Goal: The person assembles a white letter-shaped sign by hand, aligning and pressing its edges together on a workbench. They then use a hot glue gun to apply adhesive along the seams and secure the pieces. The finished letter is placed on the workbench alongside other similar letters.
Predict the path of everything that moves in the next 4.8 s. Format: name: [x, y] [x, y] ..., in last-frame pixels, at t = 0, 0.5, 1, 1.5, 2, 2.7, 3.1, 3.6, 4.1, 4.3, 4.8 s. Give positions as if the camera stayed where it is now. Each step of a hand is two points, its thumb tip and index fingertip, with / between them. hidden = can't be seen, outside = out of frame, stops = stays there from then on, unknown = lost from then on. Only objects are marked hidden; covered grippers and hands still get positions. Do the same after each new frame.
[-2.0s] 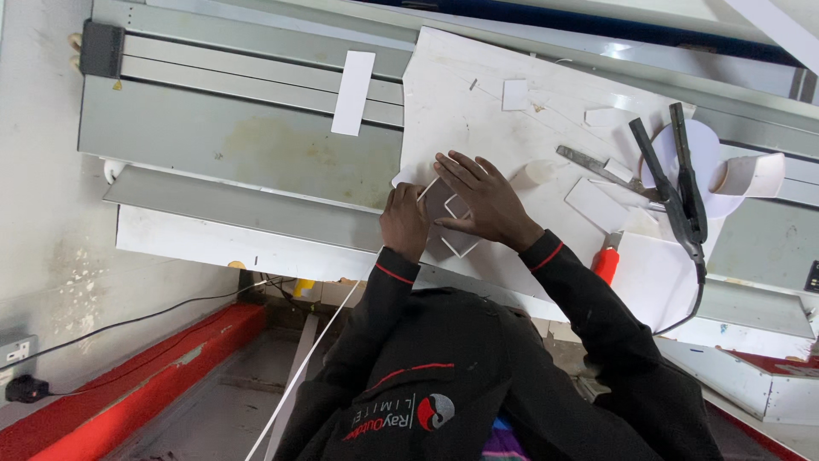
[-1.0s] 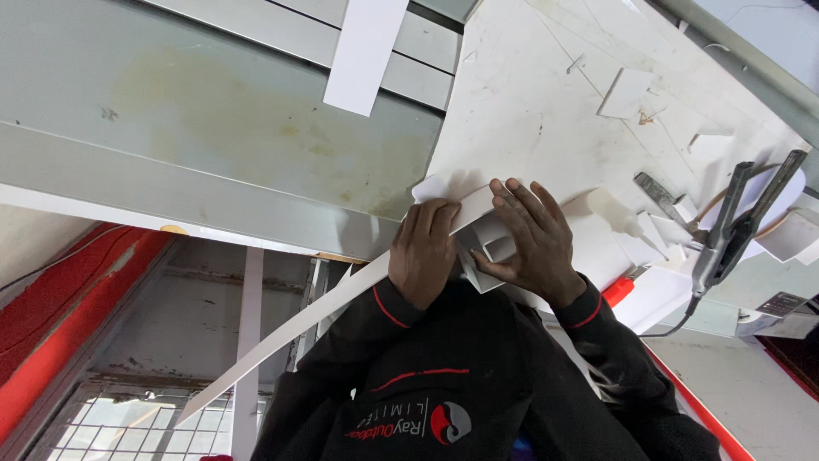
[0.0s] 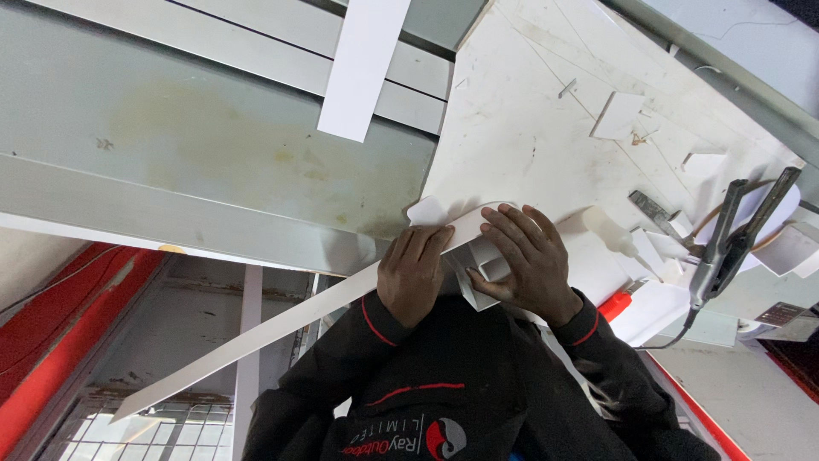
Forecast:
white letter-shaped sign piece: [488, 259] [486, 258] [485, 258] [486, 259] [487, 270] [482, 246] [487, 231] [491, 237] [489, 247] stops
long white edging strip: [288, 321] [294, 329] [286, 333] [294, 342] [299, 370] [333, 342] [349, 313] [342, 330] [304, 370] [300, 372] [302, 376]
small white glue bottle: [610, 232] [610, 232] [610, 232] [610, 232] [610, 232] [612, 241] [591, 263] [563, 268] [537, 265] [527, 269] [523, 276]
left hand: [439, 239]/[453, 230] [436, 233]/[449, 228] [439, 234]/[446, 234] [439, 237]/[449, 235] [437, 239]/[449, 235] [451, 227]/[439, 226] [450, 220]/[440, 220] [455, 226]/[448, 224] stops
right hand: [464, 267]/[479, 227] [464, 264]/[478, 225] [462, 265]/[477, 226] [462, 264]/[476, 223] [463, 268]/[478, 224] [604, 251]/[651, 248] [588, 296]/[612, 265] [566, 291]/[583, 271] [532, 282]/[552, 270] [517, 288]/[539, 271] [513, 290]/[534, 276]

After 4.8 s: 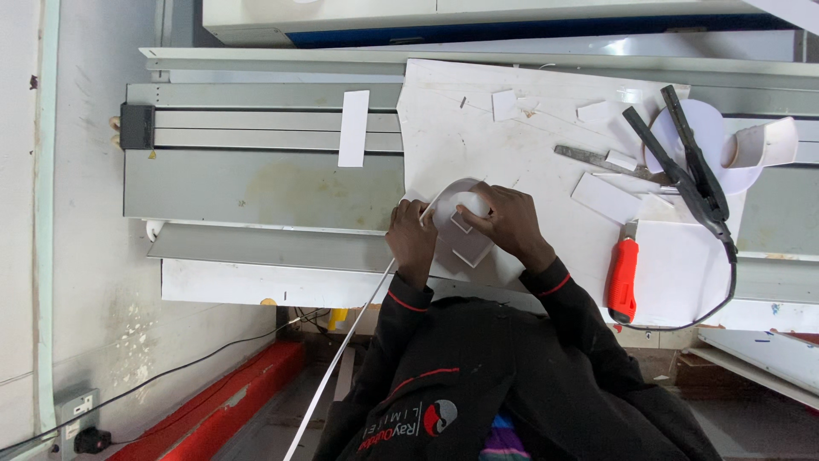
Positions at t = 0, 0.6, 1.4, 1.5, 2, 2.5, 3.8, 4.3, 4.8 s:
long white edging strip: [340, 351] [340, 349] [366, 315] [372, 306] [376, 302] [377, 293] [369, 308] [329, 362] [321, 350]
small white glue bottle: [470, 205] [477, 204] [560, 169] [550, 164] stops
black corded flat iron: [687, 164] [687, 164] [687, 164] [687, 164] [687, 164] [687, 164] [600, 164] [565, 174] [458, 183]
right hand: [456, 206]/[474, 200] [462, 204]/[481, 201] [554, 168]/[582, 151] [551, 171]/[577, 146] [644, 223]/[655, 212] [760, 246]/[750, 245] [726, 162]/[697, 155] [578, 174]/[560, 174] [435, 191]/[433, 186]

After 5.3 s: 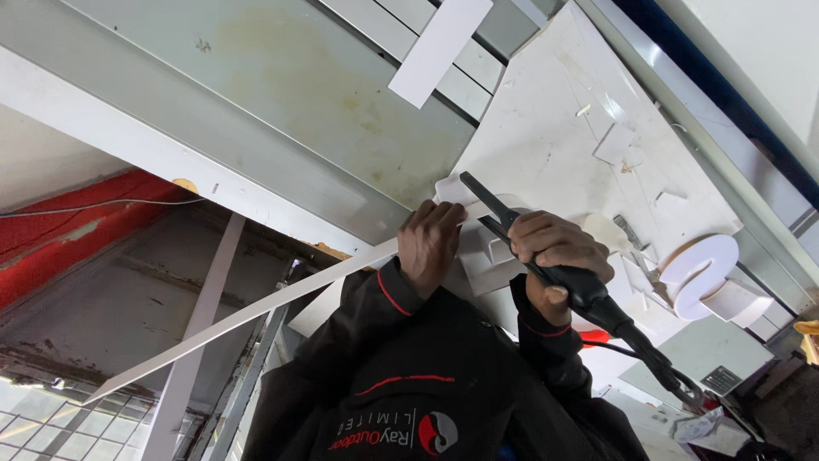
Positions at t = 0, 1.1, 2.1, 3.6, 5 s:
white letter-shaped sign piece: [490, 254] [488, 258] [487, 259] [513, 249] [516, 235]
long white edging strip: [262, 306] [247, 322] [242, 329] [256, 324] [290, 290]
black corded flat iron: [550, 260] [522, 275] [528, 274] [544, 271] [550, 272]
left hand: [455, 222]/[459, 221] [462, 211]/[461, 210] [486, 230]/[477, 216] [496, 219]/[471, 216] [489, 209]/[470, 205]
right hand: [549, 300]/[533, 266] [516, 312]/[504, 264] [510, 316]/[505, 262] [522, 301]/[515, 253] [526, 293]/[518, 252]

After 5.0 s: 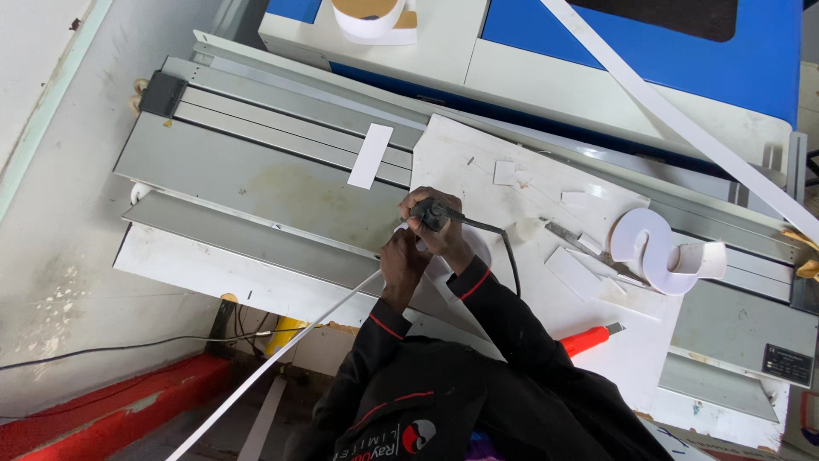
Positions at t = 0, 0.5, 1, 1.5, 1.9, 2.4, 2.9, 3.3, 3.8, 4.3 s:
long white edging strip: [294, 341] [256, 356] [260, 362] [260, 363] [267, 371] [252, 361] [276, 376] [274, 364] [275, 369] [212, 304]
black corded flat iron: [430, 215] [428, 214] [427, 214] [428, 212] [429, 211] [429, 209] [631, 240] [610, 211] [597, 226] [597, 226]
left hand: [432, 242]/[417, 244] [433, 243]/[418, 243] [432, 242]/[418, 242] [432, 243]/[415, 242] [430, 241]/[417, 241] [419, 255]/[415, 242] [406, 250]/[416, 234] [410, 246]/[418, 233] [408, 248]/[417, 235] [415, 253]/[428, 246]
right hand: [407, 220]/[407, 212] [402, 220]/[403, 213] [403, 221]/[404, 212] [402, 219]/[405, 211] [404, 215]/[404, 209] [401, 214]/[405, 211] [722, 280]/[676, 239] [651, 224]/[632, 222] [482, 261]/[487, 249] [502, 238]/[493, 223]

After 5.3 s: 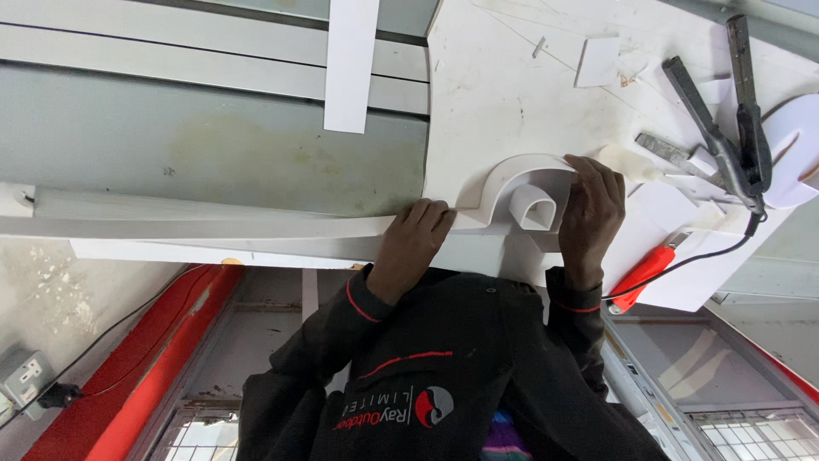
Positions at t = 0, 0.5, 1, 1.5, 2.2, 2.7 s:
long white edging strip: [218, 228] [221, 228] [222, 219] [227, 230] [227, 248] [222, 257]
small white glue bottle: [627, 163] [627, 163] [627, 163] [627, 163] [639, 267] [510, 257]
left hand: [438, 224]/[451, 215] [429, 219]/[440, 209] [429, 215]/[441, 207] [428, 211]/[437, 205] [432, 208]/[439, 206] [438, 212]/[444, 208]
right hand: [579, 176]/[568, 159] [581, 176]/[569, 158] [580, 174]/[568, 156] [600, 199]/[597, 189] [630, 290]/[660, 273] [501, 275]/[525, 264]

